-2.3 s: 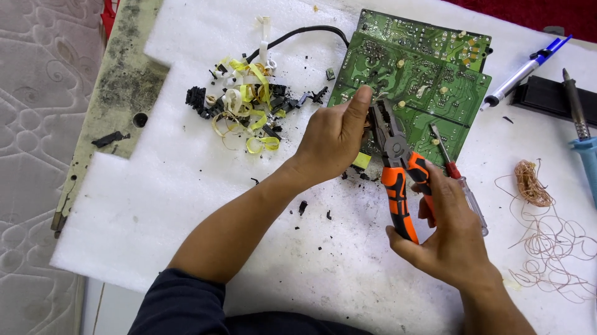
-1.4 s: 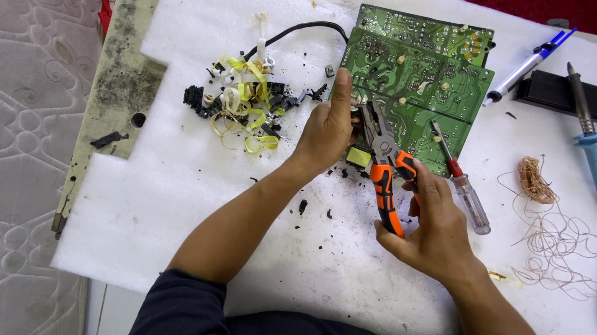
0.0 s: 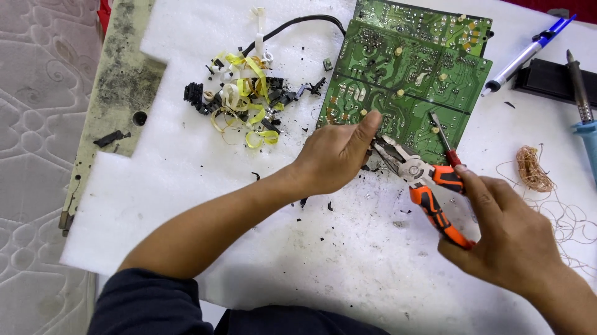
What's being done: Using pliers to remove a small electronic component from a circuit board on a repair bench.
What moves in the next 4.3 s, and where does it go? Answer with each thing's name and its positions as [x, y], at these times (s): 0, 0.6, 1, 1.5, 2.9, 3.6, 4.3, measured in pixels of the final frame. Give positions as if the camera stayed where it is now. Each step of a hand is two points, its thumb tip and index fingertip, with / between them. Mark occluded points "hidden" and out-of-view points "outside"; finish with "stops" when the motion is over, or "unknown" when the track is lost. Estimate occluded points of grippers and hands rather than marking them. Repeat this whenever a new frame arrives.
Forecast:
orange and black pliers: [424, 179] [418, 183] [428, 182] [447, 184] [401, 170] [404, 175] [389, 185]
small black coil component with yellow tape: [374, 143] [370, 146] [374, 148] hidden [368, 110] [370, 117] [360, 119]
left hand: [374, 121]/[352, 163] [370, 119]/[342, 159] [374, 118]/[348, 159] [377, 149]/[374, 187] [364, 97]/[347, 133] [372, 104]/[354, 123] [380, 114]/[354, 125]
right hand: [451, 242]/[461, 165] [438, 218]/[454, 176] [442, 209]/[464, 169] [490, 198]/[490, 181] [446, 232]/[398, 179] [437, 241]/[419, 232] [386, 257]/[379, 227]

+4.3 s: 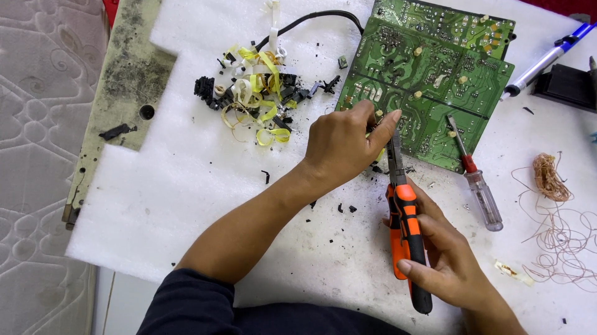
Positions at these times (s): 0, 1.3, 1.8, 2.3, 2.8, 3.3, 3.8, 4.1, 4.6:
orange and black pliers: [402, 191] [424, 187] [424, 188] [432, 193] [446, 195] [438, 201] [425, 211] [421, 213] [428, 204]
small black coil component with yellow tape: [375, 122] [390, 123] [379, 109] [387, 115] [401, 123] [395, 136] [388, 140] [383, 137] [385, 116]
left hand: [396, 118]/[368, 128] [387, 111]/[377, 126] [396, 118]/[386, 98] [394, 126]/[397, 109] [398, 134]/[408, 110] [389, 141]/[418, 113] [383, 147]/[413, 119] [395, 145]/[415, 128] [390, 130]/[402, 102]
right hand: [397, 264]/[390, 233] [457, 265]/[415, 196] [450, 262]/[412, 202] [463, 271]/[423, 210] [519, 268]/[440, 197] [515, 265]/[431, 202] [483, 282]/[422, 235] [467, 285]/[413, 236] [477, 281]/[425, 225]

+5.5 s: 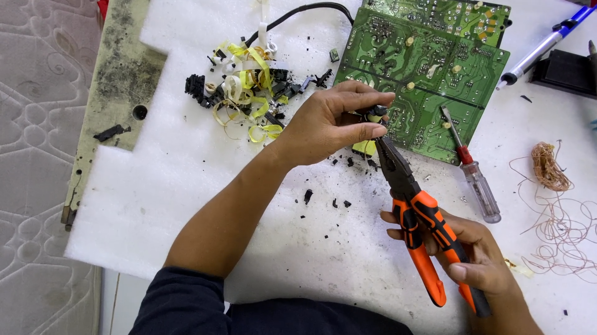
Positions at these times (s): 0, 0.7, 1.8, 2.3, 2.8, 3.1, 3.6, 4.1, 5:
orange and black pliers: [411, 199] [402, 202] [393, 175] [396, 178] [399, 176] [396, 179] [394, 180] [395, 184] [407, 178]
small black coil component with yellow tape: [375, 115] [350, 138] [349, 120] [347, 106] [360, 111] [364, 112] hidden hidden [358, 106]
left hand: [382, 133]/[392, 96] [367, 93]/[381, 139] [339, 79]/[357, 113] [337, 76]/[350, 75] [350, 91]/[350, 112] [352, 96]/[352, 112] [368, 103]/[359, 105] [360, 110]/[363, 115] [350, 85]/[347, 99]
right hand: [450, 269]/[405, 212] [414, 261]/[402, 240] [399, 205]/[402, 194] [400, 220]/[406, 211] [395, 227]/[398, 219] [388, 228]/[398, 225] [383, 230]/[390, 223] [375, 233]/[394, 230] [413, 215]/[406, 210]

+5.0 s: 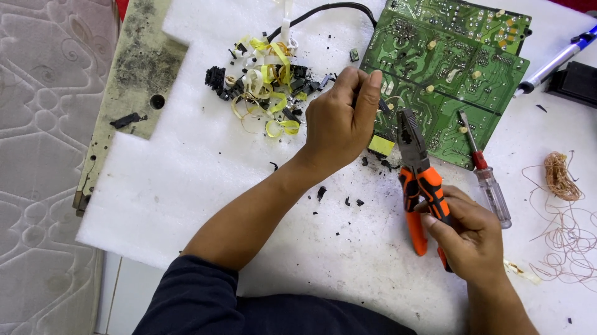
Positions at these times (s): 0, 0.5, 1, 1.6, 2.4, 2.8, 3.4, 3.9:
orange and black pliers: [421, 179] [410, 192] [418, 197] [400, 184] [412, 163] [414, 164] [411, 176] [409, 179]
small black coil component with yellow tape: [382, 104] [385, 116] [392, 128] [391, 124] [379, 111] [368, 117] [383, 118] [377, 117]
left hand: [376, 83]/[369, 97] [381, 83]/[393, 114] [398, 95]/[404, 130] [392, 96]/[400, 128] [412, 122]/[403, 109] [358, 58]/[388, 123] [375, 95]/[363, 136] [364, 98]/[367, 128]
right hand: [425, 216]/[418, 210] [442, 245]/[408, 204] [459, 247]/[412, 224] [430, 228]/[404, 206] [384, 253]/[441, 163] [419, 210]/[456, 169] [402, 232]/[433, 172] [415, 249]/[401, 192]

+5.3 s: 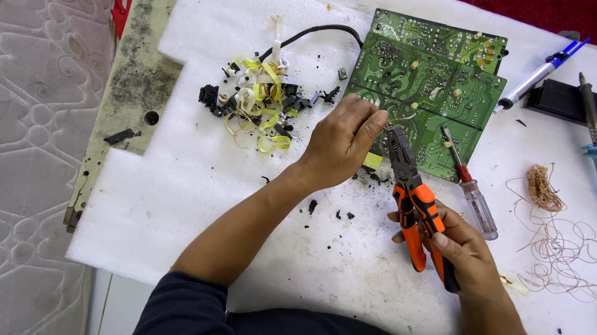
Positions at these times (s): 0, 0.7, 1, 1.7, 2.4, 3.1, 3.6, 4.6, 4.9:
orange and black pliers: [412, 192] [404, 197] [402, 199] [400, 203] [414, 198] [403, 198] [409, 194] [416, 189] [420, 189]
small black coil component with yellow tape: [384, 128] [370, 127] [370, 131] [371, 134] [388, 133] [367, 134] [374, 118] [384, 128] [362, 121]
left hand: [380, 118]/[373, 130] [382, 128]/[387, 130] [384, 133]/[387, 133] [383, 135]/[383, 137] [387, 128]/[373, 151] [386, 130]/[384, 140] [375, 114]/[374, 130] [386, 121]/[376, 126] [385, 120]/[374, 125]
right hand: [436, 237]/[412, 201] [432, 242]/[408, 212] [427, 246]/[403, 217] [427, 245]/[404, 226] [418, 239]/[409, 225] [399, 240]/[406, 227] [422, 240]/[416, 235] [435, 237]/[421, 224] [446, 238]/[431, 228]

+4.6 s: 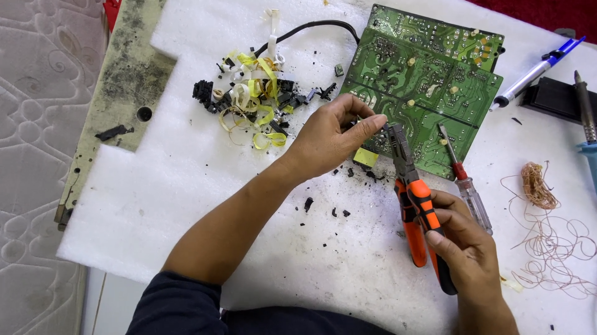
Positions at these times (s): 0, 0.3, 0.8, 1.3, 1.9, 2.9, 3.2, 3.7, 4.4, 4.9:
orange and black pliers: [412, 187] [417, 187] [416, 187] [403, 196] [404, 199] [397, 196] [392, 204] [379, 205] [387, 203] [407, 197]
small black coil component with yellow tape: [381, 126] [359, 119] [351, 112] [359, 122] [362, 124] [358, 139] [369, 135] [361, 143] [369, 135] [380, 128]
left hand: [383, 119]/[373, 124] [382, 117]/[370, 122] [376, 108]/[366, 118] [383, 119]/[370, 131] [380, 122]/[367, 134] [390, 134]/[352, 144] [367, 114]/[355, 144] [353, 117]/[348, 147] [374, 110]/[373, 125] [382, 100]/[383, 117]
right hand: [430, 235]/[417, 222] [442, 236]/[427, 227] [431, 244]/[424, 225] [415, 251]/[408, 241] [405, 245]/[393, 224] [392, 228]/[413, 193] [386, 245]/[394, 198] [391, 256]/[374, 221] [387, 245]/[386, 205] [408, 238]/[405, 196]

